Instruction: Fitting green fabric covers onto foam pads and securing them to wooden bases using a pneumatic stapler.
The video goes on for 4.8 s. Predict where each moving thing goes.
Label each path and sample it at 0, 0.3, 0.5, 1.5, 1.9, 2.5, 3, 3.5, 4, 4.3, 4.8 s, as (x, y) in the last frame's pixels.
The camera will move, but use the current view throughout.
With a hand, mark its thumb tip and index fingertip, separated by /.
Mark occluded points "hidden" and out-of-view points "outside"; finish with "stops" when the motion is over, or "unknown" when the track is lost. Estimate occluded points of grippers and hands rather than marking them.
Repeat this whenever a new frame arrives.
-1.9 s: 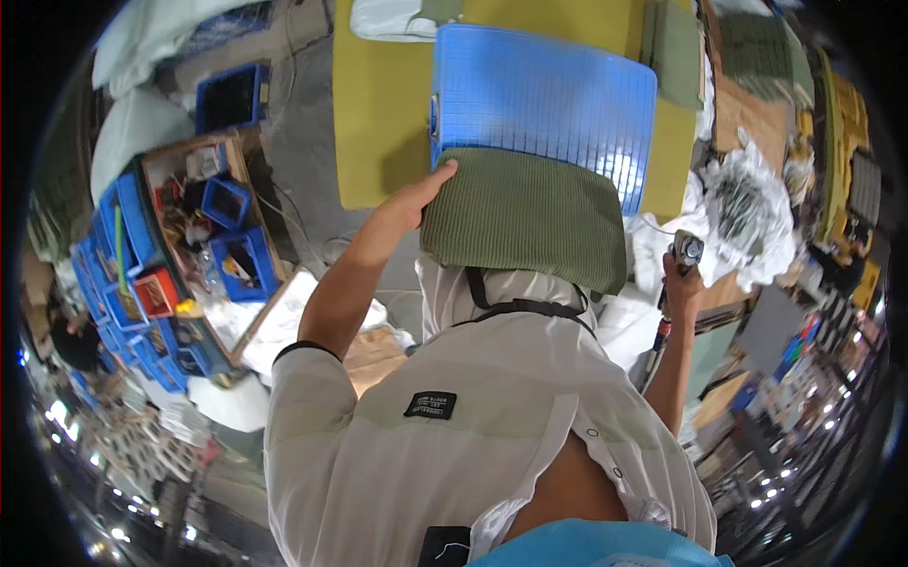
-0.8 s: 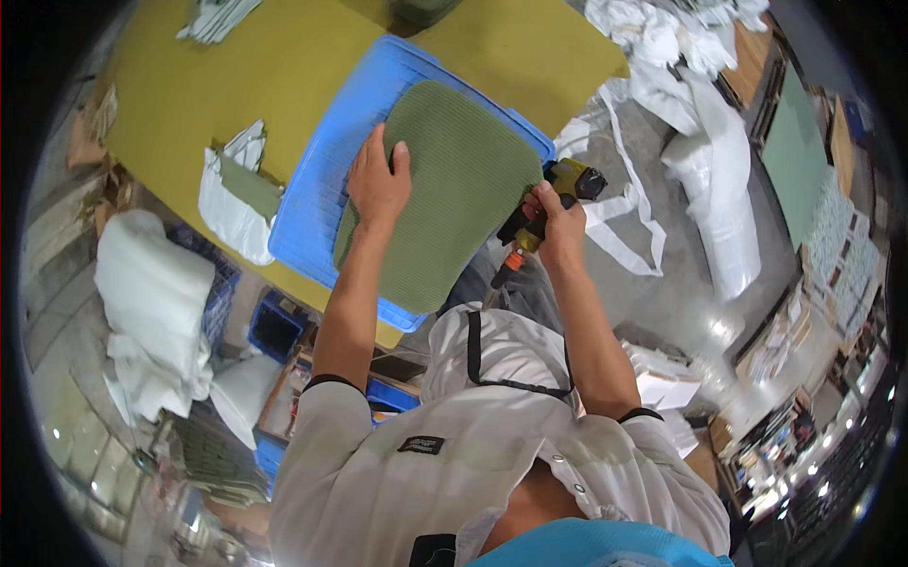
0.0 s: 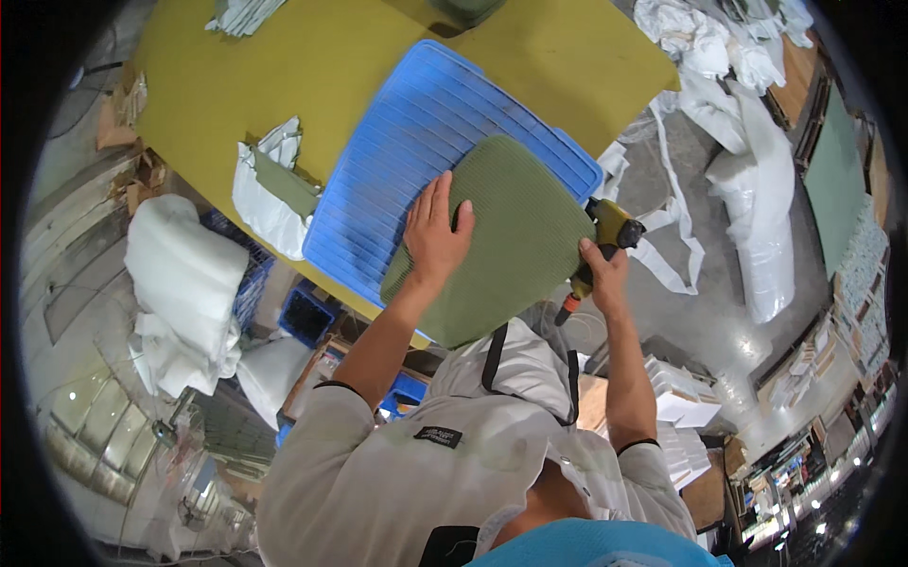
green fabric-covered cushion: (490, 241) (497, 236) (501, 233) (522, 242) (534, 247) (525, 242) (517, 240) (529, 247) (520, 244) (478, 225) (499, 233)
yellow pneumatic stapler: (606, 241) (605, 239) (604, 238) (595, 253) (584, 236) (576, 226) (575, 277) (576, 255) (565, 273) (565, 258) (559, 250)
left hand: (462, 204)/(445, 175) (474, 152)/(464, 132) (507, 134)/(493, 111) (551, 250)/(583, 231) (543, 245)/(583, 224) (538, 246)/(575, 237) (540, 248)/(560, 237) (549, 238)/(575, 214) (541, 250)/(572, 202) (459, 178)/(446, 134) (506, 276)/(533, 253)
right hand: (584, 242)/(592, 232) (584, 249)/(590, 228) (586, 251)/(593, 225) (577, 258)/(577, 252) (571, 255)/(588, 235) (567, 240)/(561, 227) (567, 288)/(587, 265) (569, 271)/(583, 251) (555, 286)/(566, 266) (551, 271)/(564, 256) (541, 268)/(555, 249)

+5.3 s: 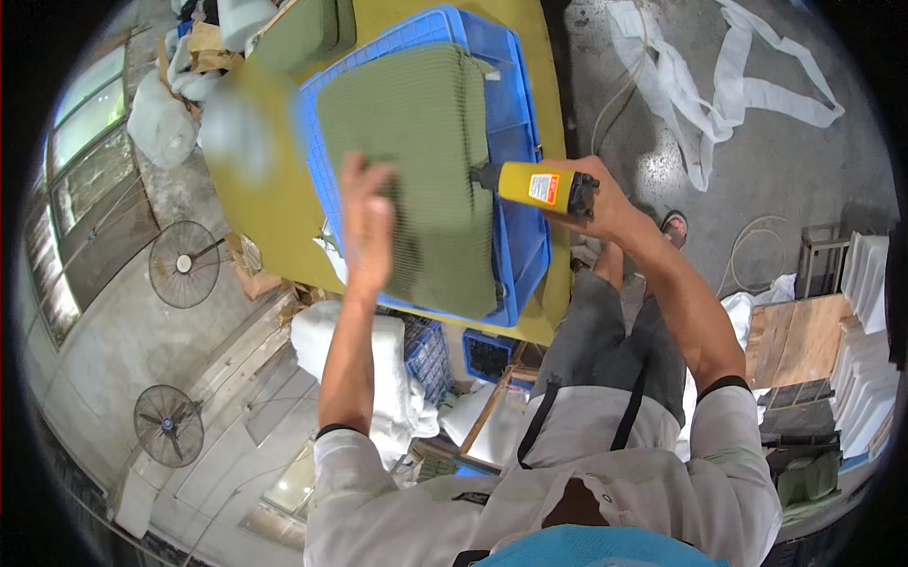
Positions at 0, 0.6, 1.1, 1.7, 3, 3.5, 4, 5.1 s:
green fabric-covered cushion: (418, 173) (409, 171) (415, 171) (408, 183) (415, 171) (424, 204) (414, 202) (413, 189)
yellow pneumatic stapler: (539, 186) (538, 208) (533, 268) (533, 295) (565, 268) (555, 271) (533, 314) (544, 221)
left hand: (387, 198)/(394, 168) (481, 264)/(482, 226) (484, 273)/(445, 246) (488, 298)/(456, 265) (381, 252)/(346, 244) (490, 287)/(446, 257) (483, 299)/(446, 263) (454, 302)/(444, 269)
right hand: (544, 217)/(536, 182) (541, 232)/(545, 198) (541, 286)/(535, 262) (549, 314)/(535, 289) (557, 292)/(567, 283) (553, 291)/(548, 265) (542, 331)/(529, 304) (541, 215)/(522, 202)

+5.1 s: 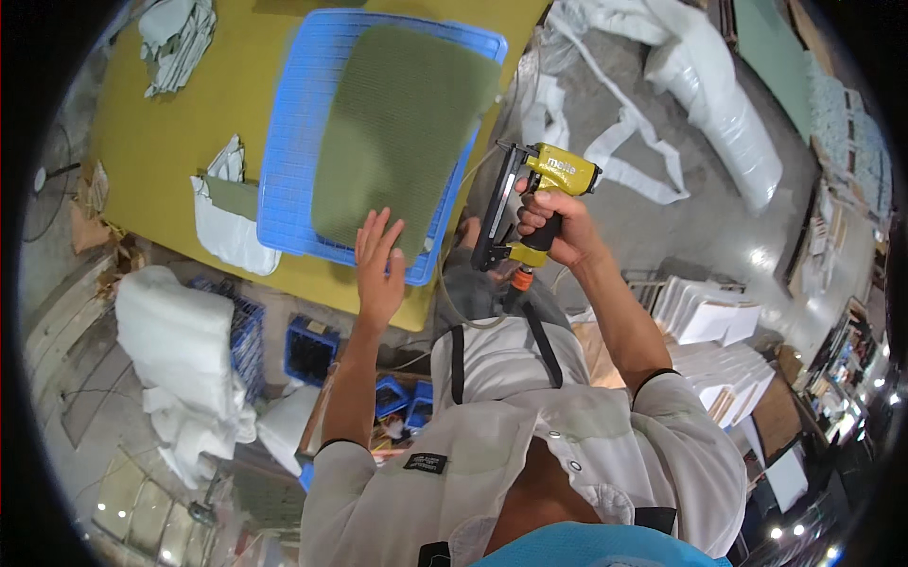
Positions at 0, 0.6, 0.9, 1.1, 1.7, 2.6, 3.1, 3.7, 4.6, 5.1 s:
green fabric-covered cushion: (400, 139) (400, 139) (400, 139) (400, 139) (400, 139) (400, 139) (400, 139) (400, 139) (395, 155) (403, 175)
yellow pneumatic stapler: (536, 198) (455, 235) (418, 282) (409, 335) (448, 444) (460, 441) (555, 294) (504, 101) (396, 32) (463, 4)
left hand: (399, 253)/(403, 222) (452, 267)/(423, 259) (434, 390)/(458, 376) (454, 452)/(448, 451) (469, 501)/(468, 501) (428, 470)/(418, 465) (538, 335)/(509, 302) (429, 217)/(419, 178) (330, 242)/(344, 239) (376, 291)/(371, 276)
right hand: (542, 194)/(519, 185) (454, 212)/(437, 212) (383, 254)/(383, 267) (371, 321)/(369, 333) (423, 448)/(420, 444) (457, 437)/(440, 431) (563, 261)/(529, 254) (544, 60)/(510, 56) (388, 49)/(397, 38) (452, 28)/(468, 29)

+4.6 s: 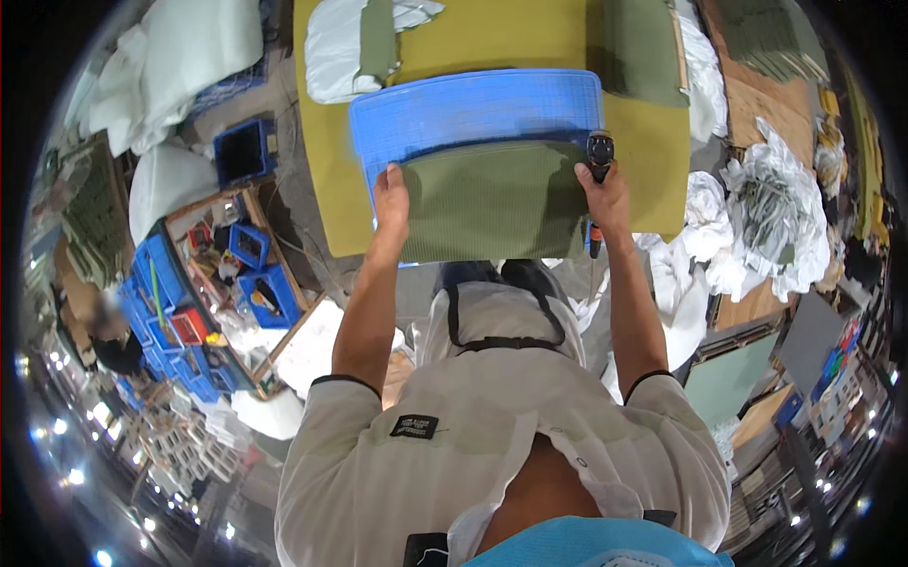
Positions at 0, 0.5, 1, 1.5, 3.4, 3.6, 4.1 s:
green fabric-covered cushion: (491, 198) (490, 244) (502, 253) (505, 246) (513, 252) (516, 256) (498, 259)
yellow pneumatic stapler: (599, 167) (632, 250) (622, 273) (621, 256) (612, 213) (592, 205) (585, 203)
left hand: (390, 168)/(394, 171) (393, 266)/(400, 252) (548, 199)/(540, 201) (541, 198)/(532, 196) (561, 190)/(545, 189) (563, 194)/(550, 193) (535, 207)/(522, 200)
right hand: (582, 166)/(593, 167) (611, 253)/(613, 250) (601, 277)/(603, 281) (605, 256)/(608, 261) (602, 193)/(606, 213) (578, 192)/(582, 208) (573, 190)/(580, 207)

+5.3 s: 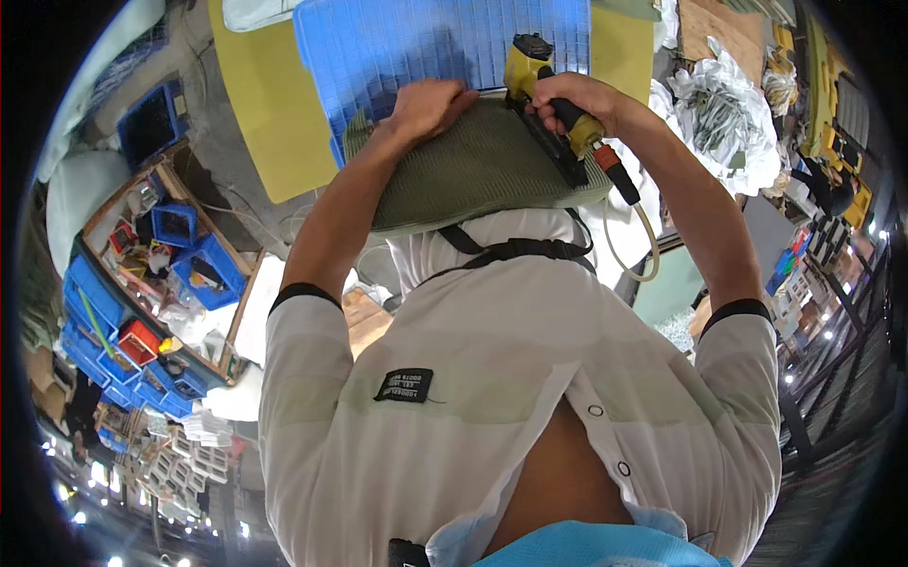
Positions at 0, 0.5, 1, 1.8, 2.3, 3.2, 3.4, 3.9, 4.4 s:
yellow pneumatic stapler: (550, 105) (531, 107) (503, 110) (461, 116) (416, 117) (440, 104) (443, 108) (410, 120) (425, 113)
left hand: (475, 97)/(456, 100) (473, 101)/(453, 99) (433, 123)/(410, 121) (424, 109)/(414, 101) (394, 81)/(394, 60) (373, 136)/(368, 128) (374, 122)/(366, 121) (373, 125)/(372, 115) (366, 134)/(364, 127)
right hand: (533, 97)/(533, 110) (514, 101)/(526, 117) (488, 102)/(492, 118) (445, 111)/(450, 122) (402, 117)/(413, 129) (437, 114)/(453, 118) (439, 120)/(450, 124) (405, 133)/(424, 139) (419, 125)/(418, 126)

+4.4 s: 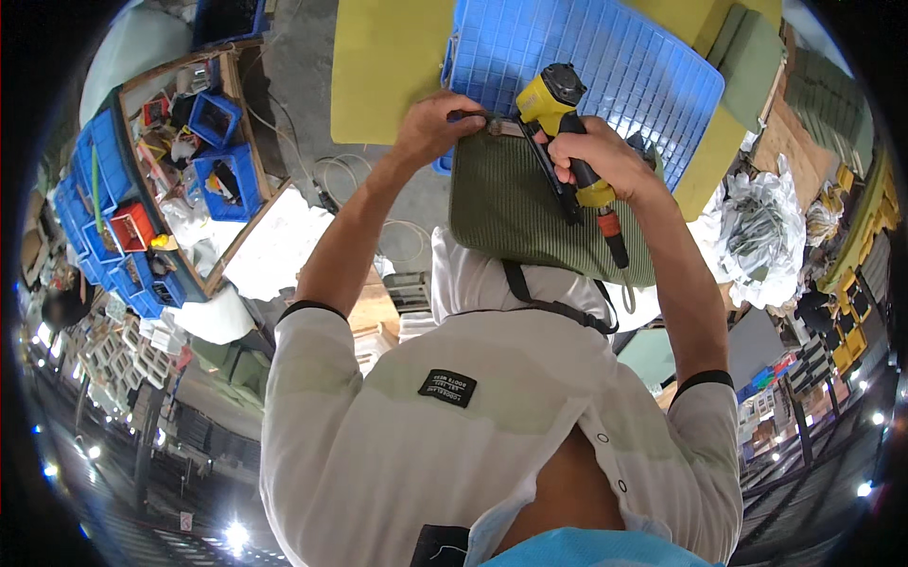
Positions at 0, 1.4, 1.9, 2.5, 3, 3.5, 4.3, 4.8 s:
green fabric-covered cushion: (542, 206) (555, 205) (569, 206) (564, 207) (570, 179) (597, 150) (652, 129) (646, 118)
yellow pneumatic stapler: (562, 136) (706, 218) (693, 192) (695, 190) (710, 185) (692, 153) stops
left hand: (478, 120)/(477, 112) (643, 145)/(631, 140) (648, 135)/(640, 131) (639, 175)/(643, 169) (448, 167)/(421, 144) (446, 130)/(455, 146) (585, 138)/(578, 76) (616, 135)/(625, 86)
right hand: (556, 146)/(543, 143) (697, 221)/(691, 216) (681, 198)/(679, 204) (686, 194)/(679, 190) (703, 181)/(705, 185) (710, 189)/(690, 165) (743, 150)/(741, 122) (620, 136)/(641, 78)

